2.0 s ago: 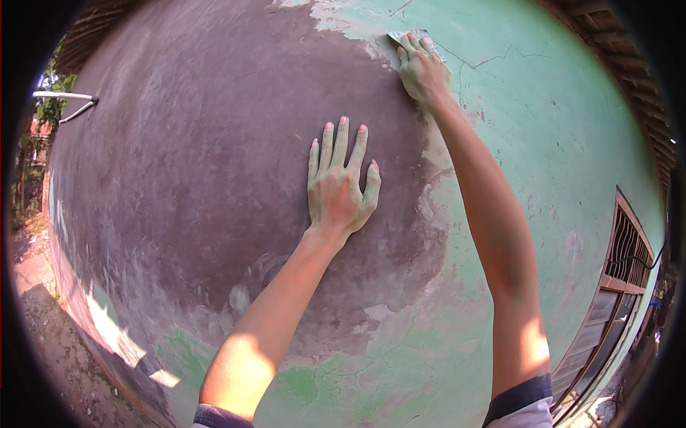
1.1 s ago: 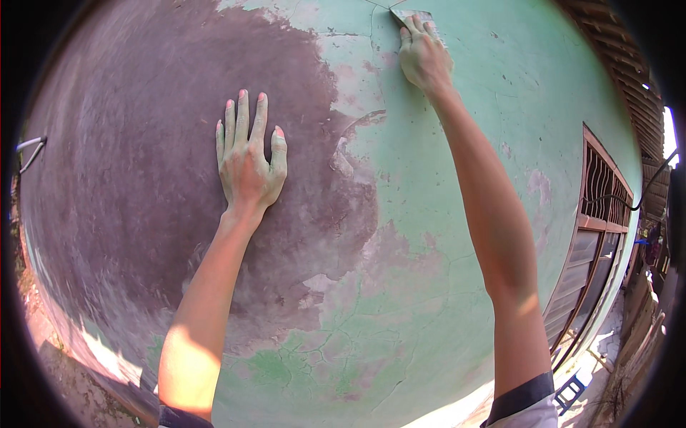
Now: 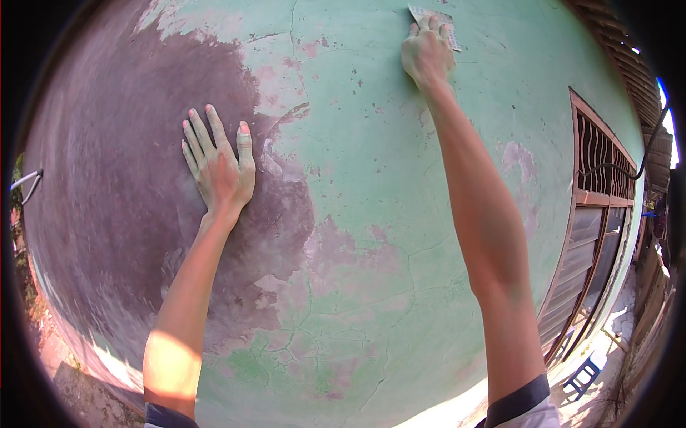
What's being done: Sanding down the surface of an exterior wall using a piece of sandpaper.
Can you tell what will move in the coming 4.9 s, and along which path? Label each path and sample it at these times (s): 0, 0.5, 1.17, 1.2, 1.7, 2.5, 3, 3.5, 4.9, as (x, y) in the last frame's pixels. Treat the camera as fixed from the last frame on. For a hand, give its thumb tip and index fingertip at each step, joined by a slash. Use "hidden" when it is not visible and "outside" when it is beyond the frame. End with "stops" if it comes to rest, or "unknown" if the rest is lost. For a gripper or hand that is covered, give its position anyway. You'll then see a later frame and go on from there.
piece of sandpaper with printed backing: (435, 27) (397, 25) (347, 23) (372, 18) (421, 11) (307, 56) (304, 69) (333, 78) (436, 66)
left hand: (242, 129)/(205, 105) (277, 97)/(244, 68) (269, 102)/(243, 71) (268, 102)/(244, 71) (276, 97)/(253, 70) (268, 97)/(249, 72) unknown
right hand: (413, 22)/(425, 12) (387, 35)/(398, 24) (344, 33)/(349, 21) (360, 26)/(362, 17) (408, 11)/(412, 1) (295, 80)/(298, 53) (291, 100)/(289, 70) (328, 98)/(327, 72) (426, 83)/(426, 62)

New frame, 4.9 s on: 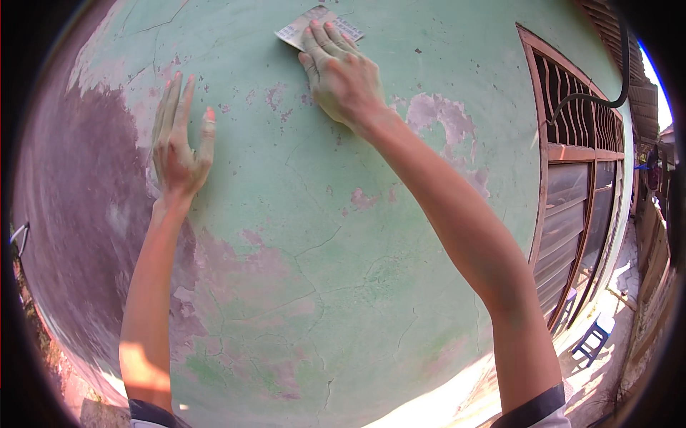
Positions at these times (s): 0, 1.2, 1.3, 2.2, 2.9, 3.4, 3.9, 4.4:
piece of sandpaper with printed backing: (319, 31) (196, 77) (252, 80) (235, 49) (333, 61) (309, 73) (299, 56) (351, 48)
left hand: (207, 113)/(194, 77) (219, 84)/(208, 63) (276, 101)/(269, 73) (258, 53)/(244, 41) (351, 84)/(334, 61) (341, 99)/(328, 71) (321, 71)/(300, 54) (368, 72)/(353, 48)
right hand: (307, 53)/(310, 30) (361, 30)/(351, 58) (371, 28)/(363, 58) (457, 41)/(455, 49) (459, 54)/(464, 67) (454, 51)/(462, 65) (455, 55)/(460, 67) (452, 51)/(452, 59)

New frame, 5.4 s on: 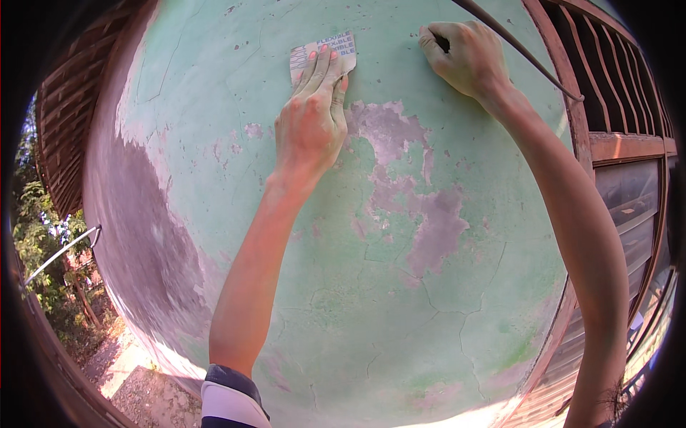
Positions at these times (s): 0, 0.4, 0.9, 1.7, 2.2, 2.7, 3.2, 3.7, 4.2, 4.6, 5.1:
piece of sandpaper with printed backing: (323, 60) (338, 48) (360, 34) (383, 33) (383, 35) (376, 45) (385, 19) (372, 16) (355, 6) (363, 5) (346, 29)
left hand: (339, 80)/(334, 55) (358, 69)/(354, 48) (371, 58)/(370, 37) (390, 55)/(384, 35) (387, 64)/(392, 40) (340, 54)/(340, 36) (202, 122)/(190, 104) (203, 120)/(195, 99) (203, 122)/(197, 108) stops
right hand: (423, 32)/(440, 45) (422, 34)/(434, 45) (426, 45)/(434, 52) (427, 44)/(442, 58) (426, 44)/(433, 47) (380, 90)/(362, 33) (377, 39)/(376, 17) (358, 27)/(364, 8) (343, 15)/(354, 1) (362, 16)/(377, 3) (338, 46)/(343, 24)

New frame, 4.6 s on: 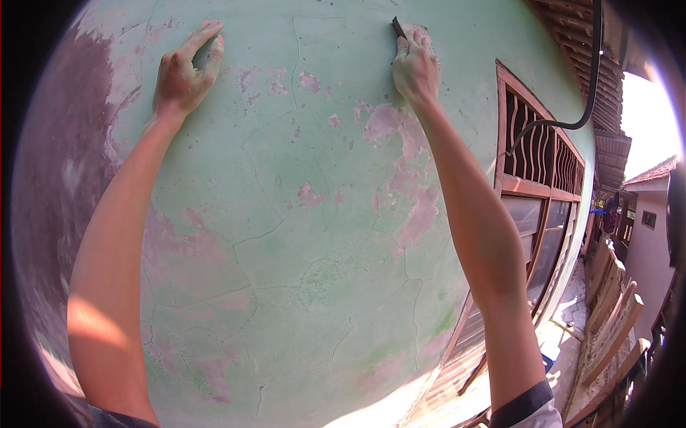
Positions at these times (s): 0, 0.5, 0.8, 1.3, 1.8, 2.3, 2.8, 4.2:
piece of sandpaper with printed backing: (413, 37) (397, 48) (444, 51) (379, 19) (411, 25) (397, 43) (414, 58) (380, 26)
right hand: (411, 46)/(418, 41) (388, 56)/(391, 40) (435, 49)/(442, 45) (369, 21)/(375, 18) (400, 26)/(409, 22) (391, 52)/(395, 38) (406, 67)/(408, 51) (371, 33)/(374, 23)

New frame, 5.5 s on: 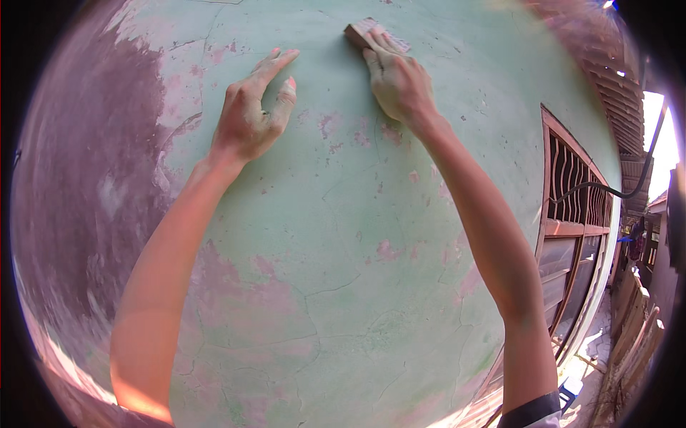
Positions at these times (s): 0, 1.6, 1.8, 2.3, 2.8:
piece of sandpaper with printed backing: (375, 39) (353, 59) (499, 103) (517, 119) (527, 120)
left hand: (288, 80)/(293, 50) (295, 61)/(275, 99) (289, 59)/(265, 100) (326, 58)/(306, 84) (414, 72)/(388, 87)
right hand: (370, 54)/(369, 33) (378, 76)/(383, 57) (496, 109)/(498, 95) (516, 128)/(516, 115) (516, 127)/(516, 112)

